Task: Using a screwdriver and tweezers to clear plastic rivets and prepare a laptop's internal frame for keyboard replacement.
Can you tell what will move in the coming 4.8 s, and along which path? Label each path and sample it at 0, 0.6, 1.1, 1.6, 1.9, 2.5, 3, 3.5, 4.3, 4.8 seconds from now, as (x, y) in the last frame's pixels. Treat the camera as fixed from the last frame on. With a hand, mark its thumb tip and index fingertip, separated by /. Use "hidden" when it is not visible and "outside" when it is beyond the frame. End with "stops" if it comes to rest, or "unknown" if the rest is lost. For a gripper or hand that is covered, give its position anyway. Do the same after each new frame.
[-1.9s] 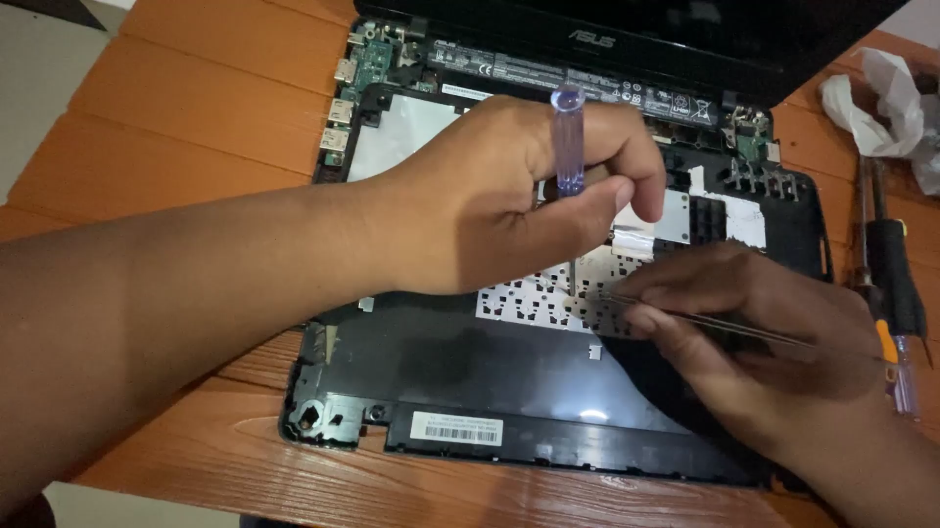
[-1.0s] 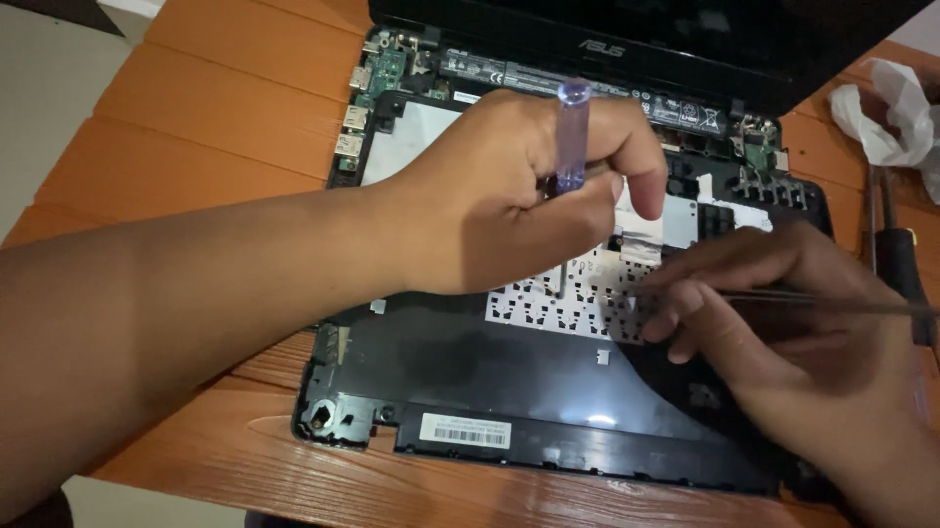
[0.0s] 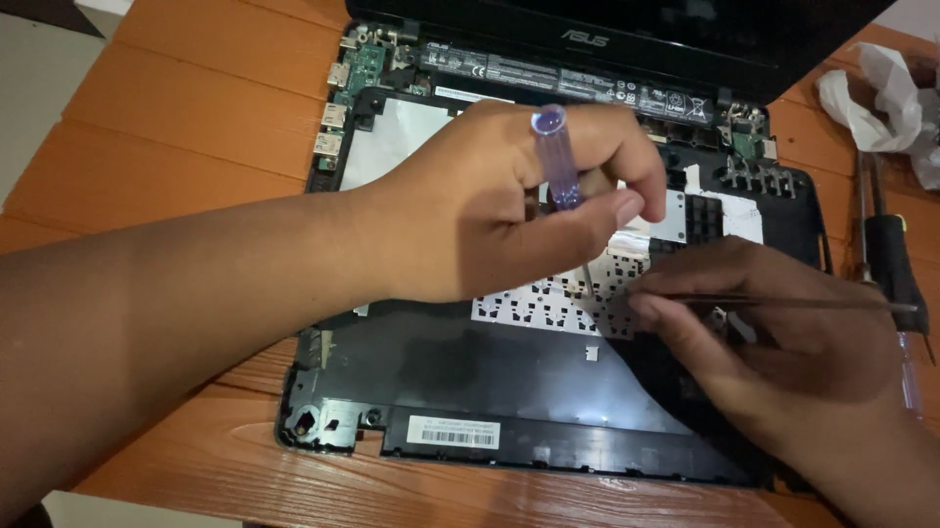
purple-handled screwdriver: (566, 195) (570, 204) (574, 212) (570, 211) (569, 211) (565, 203) (558, 191) stops
metal tweezers: (767, 302) (768, 312) (768, 298) (805, 246) (785, 257) (771, 272) (798, 239) (798, 239) (771, 286) (769, 278)
left hand: (631, 201)/(647, 225) (631, 214)/(651, 228) (635, 224)/(655, 235) (628, 223)/(648, 239) (630, 222)/(644, 236) (630, 217)/(643, 237) (614, 194)/(635, 220) (606, 193)/(631, 226) (606, 188)/(632, 221) (613, 193)/(636, 225)
right hand: (642, 300)/(643, 291) (642, 296)/(644, 286) (648, 296)/(645, 289) (678, 261)/(685, 276) (664, 271)/(672, 274) (665, 282)/(665, 281) (675, 265)/(690, 282) (676, 262)/(687, 282) (667, 282)/(676, 293) (666, 278)/(675, 288)

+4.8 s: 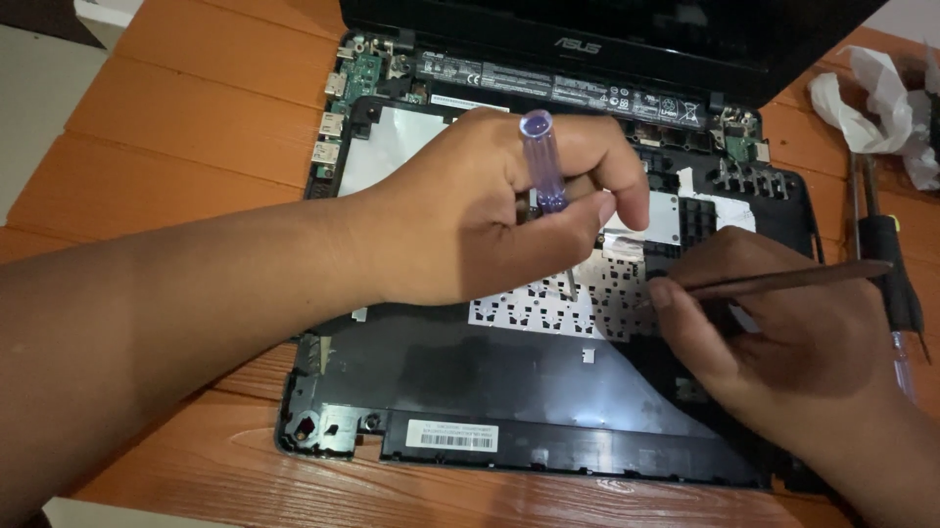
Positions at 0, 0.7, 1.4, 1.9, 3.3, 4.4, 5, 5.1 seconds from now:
metal tweezers: (764, 283) (768, 270) (770, 275) (895, 203) (813, 244) (783, 288) (780, 290) (771, 279)
right hand: (663, 283)/(671, 293) (668, 275)/(675, 283) (660, 286)/(671, 294) (758, 238)/(761, 292) (722, 272)/(733, 299) (709, 297)/(728, 309) (695, 299)/(719, 302) (695, 304)/(707, 311)

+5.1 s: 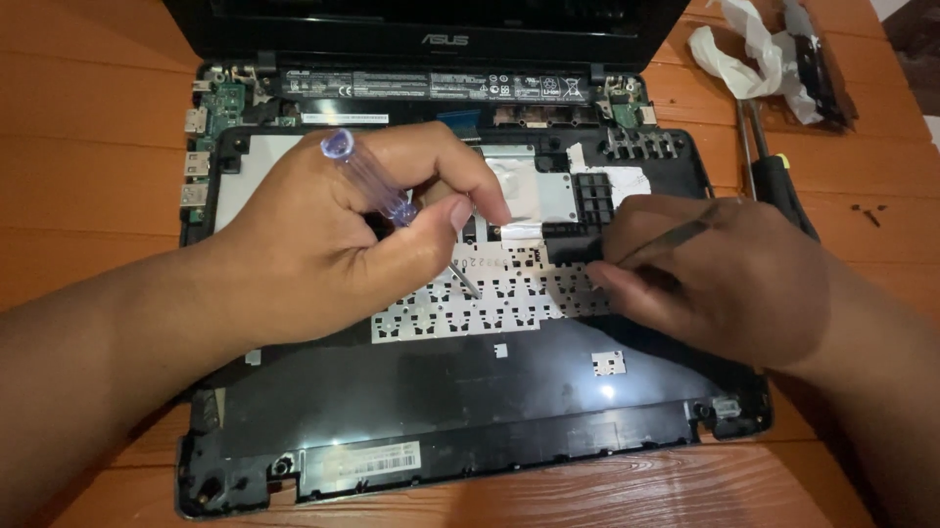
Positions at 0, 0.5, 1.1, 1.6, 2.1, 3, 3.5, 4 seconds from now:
metal tweezers: (661, 243) (670, 240) (659, 254) (659, 236) (657, 267) (671, 265) (661, 266) (659, 268)
right hand: (598, 281)/(612, 285) (584, 276)/(598, 278) (576, 281)/(603, 273) (578, 267)/(601, 279) (569, 280)/(591, 285) (565, 296)/(575, 276) (556, 296)/(574, 275) (562, 287)/(578, 272)

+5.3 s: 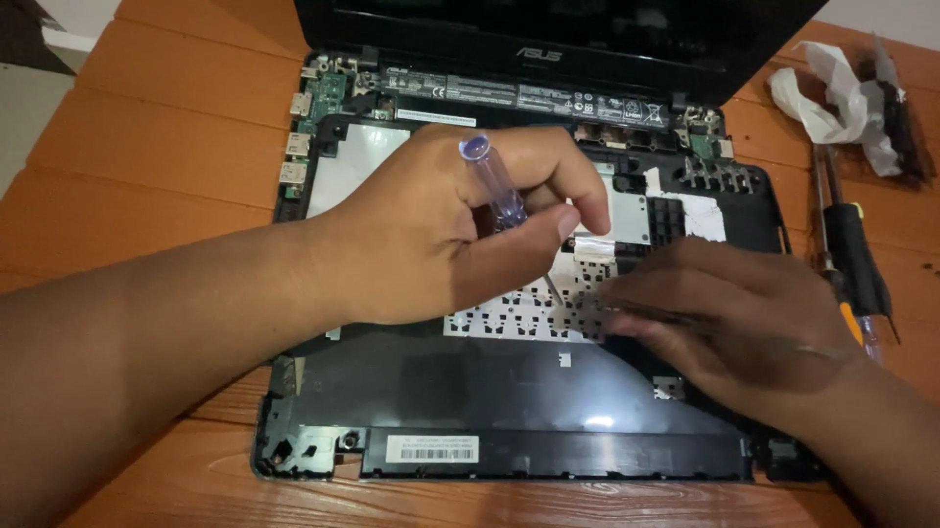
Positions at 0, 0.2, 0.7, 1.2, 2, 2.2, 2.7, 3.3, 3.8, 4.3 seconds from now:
metal tweezers: (720, 329) (736, 320) (767, 299) (742, 299) (745, 306) (739, 302) (725, 309) (753, 308) (741, 310) (728, 304)
left hand: (575, 214)/(598, 235) (561, 211)/(590, 238) (560, 212)/(588, 239) (556, 214)/(590, 237) (563, 219)/(594, 237) (564, 219)/(597, 238) (563, 222)/(594, 240) (569, 222)/(595, 238) stops
right hand: (607, 335)/(599, 298) (614, 320)/(611, 287) (649, 296)/(643, 293) (634, 308)/(638, 304) (628, 311)/(630, 305) (635, 309)/(641, 310) (626, 315)/(632, 300) (645, 307)/(652, 300) (634, 313)/(644, 307) (632, 305)/(647, 311)

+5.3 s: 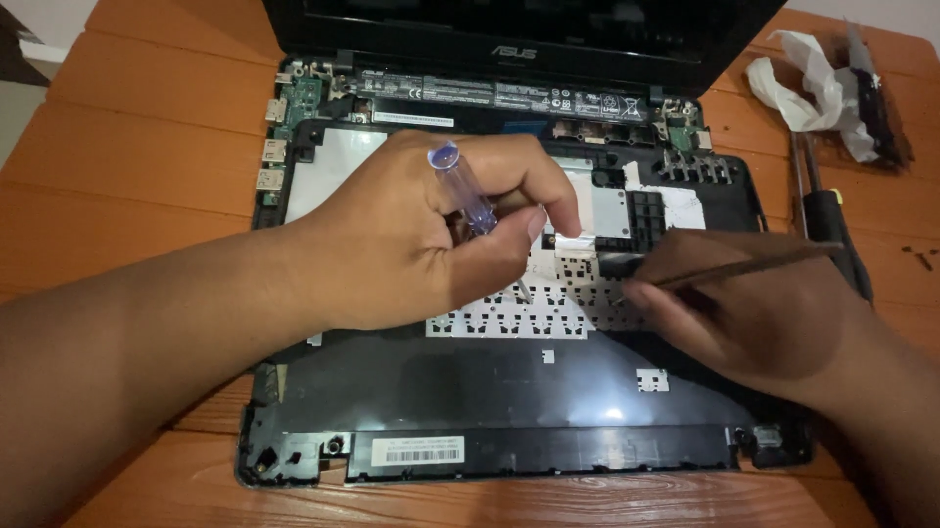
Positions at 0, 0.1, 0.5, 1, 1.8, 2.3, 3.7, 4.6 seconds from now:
purple-handled screwdriver: (480, 219) (481, 220) (483, 219) (481, 212) (471, 185) (476, 192) (492, 217) (483, 217)
metal tweezers: (727, 271) (742, 283) (727, 309) (748, 278) (748, 281) (745, 281) (732, 287) (713, 298)
left hand: (541, 217)/(569, 236) (544, 218)/(570, 235) (543, 218)/(571, 237) (542, 209)/(568, 228) (514, 187)/(555, 205) (533, 186)/(559, 211) (581, 261)/(579, 239) (574, 258)/(585, 256)
right hand: (636, 291)/(645, 289) (634, 295)/(643, 293) (646, 319)/(642, 309) (645, 296)/(650, 292) (650, 298)/(654, 301) (648, 299)/(653, 302) (631, 291)/(619, 283) (600, 313)/(597, 294)

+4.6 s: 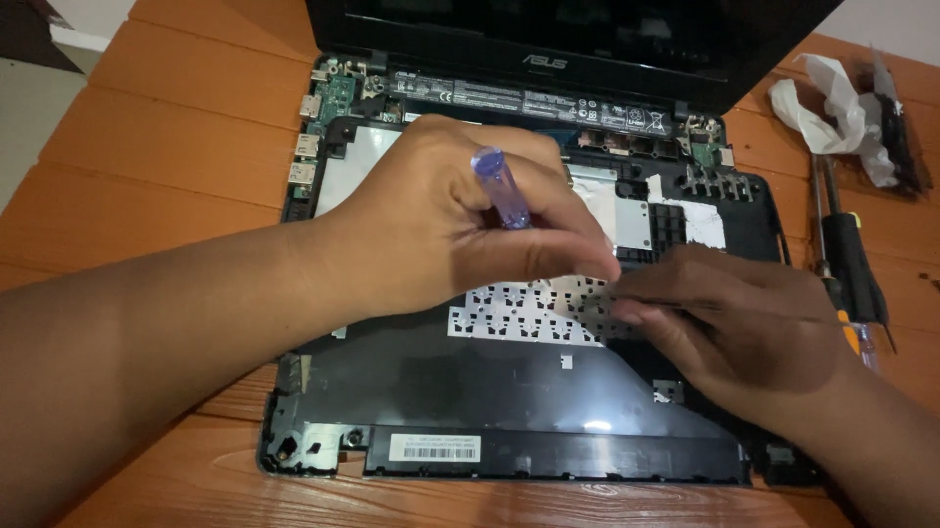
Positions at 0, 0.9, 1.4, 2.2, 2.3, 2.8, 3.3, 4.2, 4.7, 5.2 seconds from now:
purple-handled screwdriver: (515, 219) (528, 232) (527, 231) (527, 231) (527, 231) (526, 229) (520, 217) (491, 193) (510, 228) (504, 228)
metal tweezers: (734, 311) (720, 309) (745, 292) (732, 294) (743, 276) (729, 277) (777, 232) (741, 295) (741, 287) (744, 287)
left hand: (605, 264)/(614, 262) (605, 281)/(621, 264) (607, 278)/(624, 260) (604, 262)/(621, 257) (603, 262)/(620, 257) (603, 262)/(621, 257) (611, 239)/(623, 247) (561, 150)/(614, 231) (582, 213)/(616, 241) (571, 206)/(619, 223)
right hand: (619, 320)/(616, 301) (618, 316)/(615, 294) (644, 290)/(643, 286) (635, 296)/(627, 289) (640, 286)/(642, 284) (640, 286)/(644, 287) (683, 257)/(716, 332) (656, 293)/(655, 302) (654, 290)/(656, 309) (657, 295)/(655, 291)

